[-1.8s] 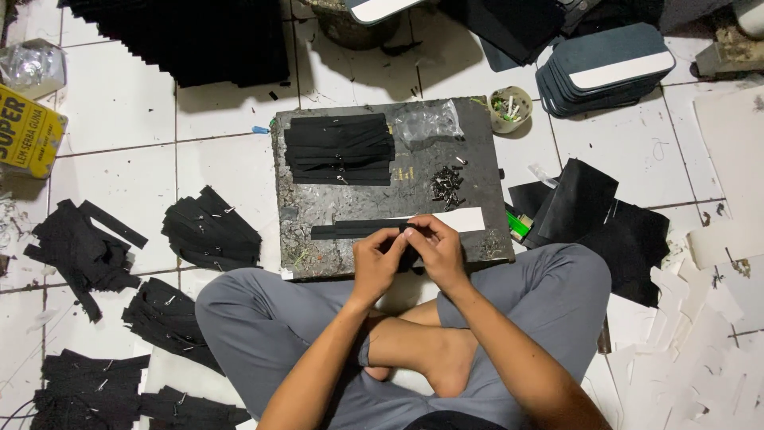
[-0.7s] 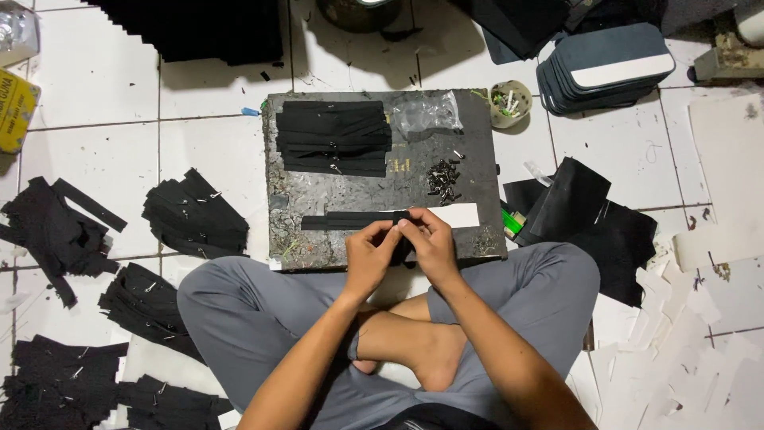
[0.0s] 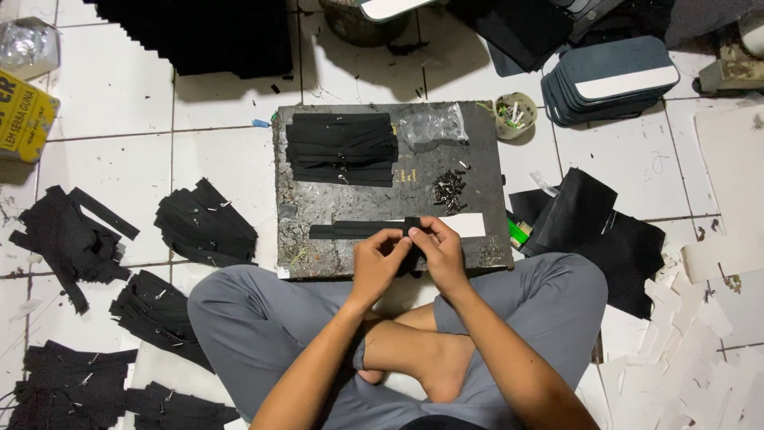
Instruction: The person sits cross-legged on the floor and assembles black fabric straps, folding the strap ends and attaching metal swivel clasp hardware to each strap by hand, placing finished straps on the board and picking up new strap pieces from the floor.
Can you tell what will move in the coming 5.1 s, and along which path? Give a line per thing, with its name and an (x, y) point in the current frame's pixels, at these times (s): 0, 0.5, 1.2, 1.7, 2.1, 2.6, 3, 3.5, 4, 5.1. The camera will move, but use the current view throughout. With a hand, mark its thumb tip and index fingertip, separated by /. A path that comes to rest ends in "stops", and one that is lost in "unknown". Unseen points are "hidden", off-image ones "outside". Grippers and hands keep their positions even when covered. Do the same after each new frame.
black zipper strap: (411, 244) (409, 244) (405, 243) (408, 241) (409, 251) (406, 254) (399, 247) (400, 247) (398, 245) (351, 173)
left hand: (407, 244)/(408, 241) (406, 240)/(408, 241) (405, 236)/(406, 236) (401, 238)/(405, 233) (405, 239)/(405, 232) (401, 239)/(399, 238) (395, 234)/(393, 232) (391, 232)/(390, 239) (385, 229)/(386, 235) (303, 183)/(268, 168)
right hand: (413, 231)/(410, 227) (410, 233)/(407, 228) (423, 227)/(410, 222) (420, 231)/(416, 218) (408, 244)/(412, 235) (408, 244)/(407, 243) (402, 240)/(401, 238) (404, 245)/(402, 246) (406, 239)/(398, 239) (391, 172)/(393, 146)

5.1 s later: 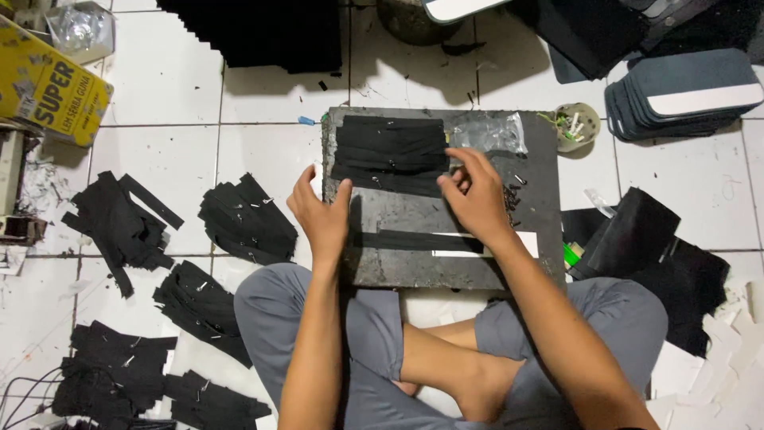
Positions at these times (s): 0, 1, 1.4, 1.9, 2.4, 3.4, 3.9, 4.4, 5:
black zipper strap: (430, 241) (430, 241) (454, 242) (451, 247) (438, 228) (458, 265) (454, 264) (454, 263) (445, 262)
left hand: (350, 185)/(315, 168) (378, 222)/(378, 208) (428, 251)/(430, 236) (419, 246)/(417, 236) (434, 223)/(437, 224) (454, 250)/(454, 244) (447, 242)/(451, 248) (453, 242)/(453, 239) (443, 242)/(443, 237)
right hand: (443, 179)/(448, 152) (455, 235)/(451, 221) (474, 253)/(474, 233) (480, 257)/(477, 251) (440, 284)/(437, 279) (458, 249)/(457, 242) (465, 253)/(464, 248) (468, 246)/(465, 242) (508, 228)/(515, 216)

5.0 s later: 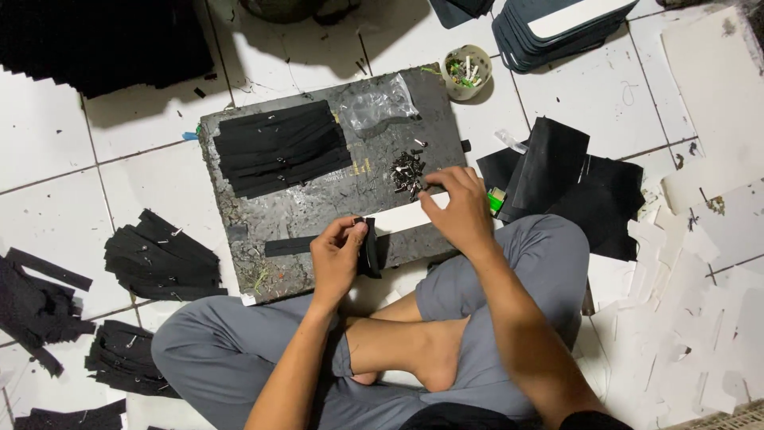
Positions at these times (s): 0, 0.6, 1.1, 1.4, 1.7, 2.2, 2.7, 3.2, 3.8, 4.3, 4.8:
small metal slider clasp: hidden (410, 196) (395, 209) (389, 208) (384, 212) (375, 222) (374, 222) (371, 225) (371, 222) (368, 228) hidden
right hand: (424, 196)/(427, 182) (424, 192)/(419, 189) (402, 212)/(394, 202) (397, 207)/(391, 203) (392, 207)/(385, 206) (381, 219)/(379, 210) (381, 225)/(378, 215) (379, 232)/(375, 223) (379, 226)/(376, 215) (377, 229)/(370, 226) (383, 224)/(379, 218)

